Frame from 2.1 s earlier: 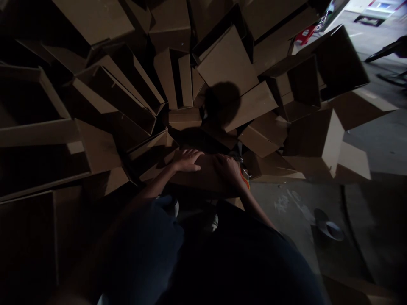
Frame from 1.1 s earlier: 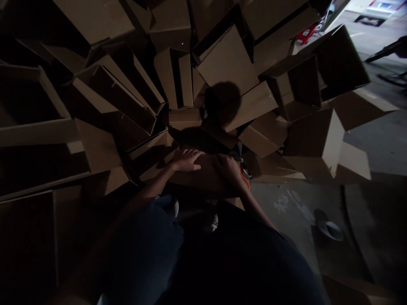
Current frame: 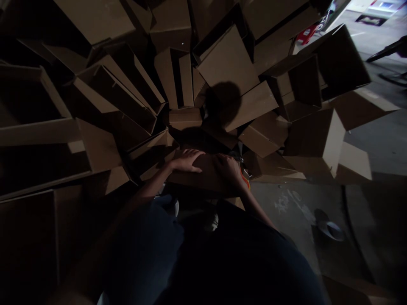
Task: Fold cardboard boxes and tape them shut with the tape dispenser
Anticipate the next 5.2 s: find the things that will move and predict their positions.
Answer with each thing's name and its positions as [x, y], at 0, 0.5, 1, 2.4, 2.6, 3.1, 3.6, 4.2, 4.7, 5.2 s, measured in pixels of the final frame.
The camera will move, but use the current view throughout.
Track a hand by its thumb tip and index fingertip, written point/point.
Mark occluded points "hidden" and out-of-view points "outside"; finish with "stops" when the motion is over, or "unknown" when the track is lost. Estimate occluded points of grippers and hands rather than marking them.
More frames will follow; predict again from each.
left hand: [201, 170]/[206, 155] [203, 169]/[207, 155] [205, 165]/[205, 156] [200, 166]/[205, 156] [198, 165]/[206, 155] [196, 164]/[205, 154] [202, 168]/[207, 155] [202, 166]/[206, 155] [207, 152]/[202, 157] [205, 156]/[202, 156]
right hand: [215, 156]/[212, 158] [215, 156]/[212, 158] [215, 156]/[212, 158] [215, 156]/[212, 158] [215, 156]/[212, 159] [214, 157]/[212, 159] [215, 156]/[211, 158] [215, 157]/[212, 158] [211, 159]/[209, 161] [230, 144]/[225, 130]

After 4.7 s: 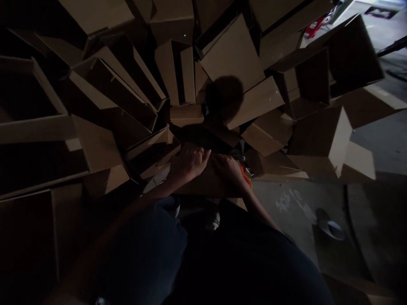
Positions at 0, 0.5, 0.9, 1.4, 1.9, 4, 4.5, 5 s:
left hand: [210, 151]/[203, 156] [207, 155]/[204, 154] [206, 155]/[203, 155] [206, 156]/[203, 157] [204, 156]/[202, 157] [207, 159]/[202, 163] stops
right hand: [214, 158]/[211, 159] [235, 143]/[229, 128] [227, 152]/[221, 139] [235, 149]/[227, 148] [239, 157]/[230, 156] unknown

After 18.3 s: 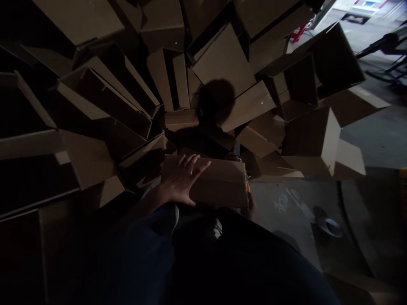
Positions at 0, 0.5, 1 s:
small folded brown cardboard box: [205, 181] [207, 181] [211, 176]
left hand: [195, 205]/[211, 162] [202, 206]/[214, 166] [194, 207]/[199, 157]

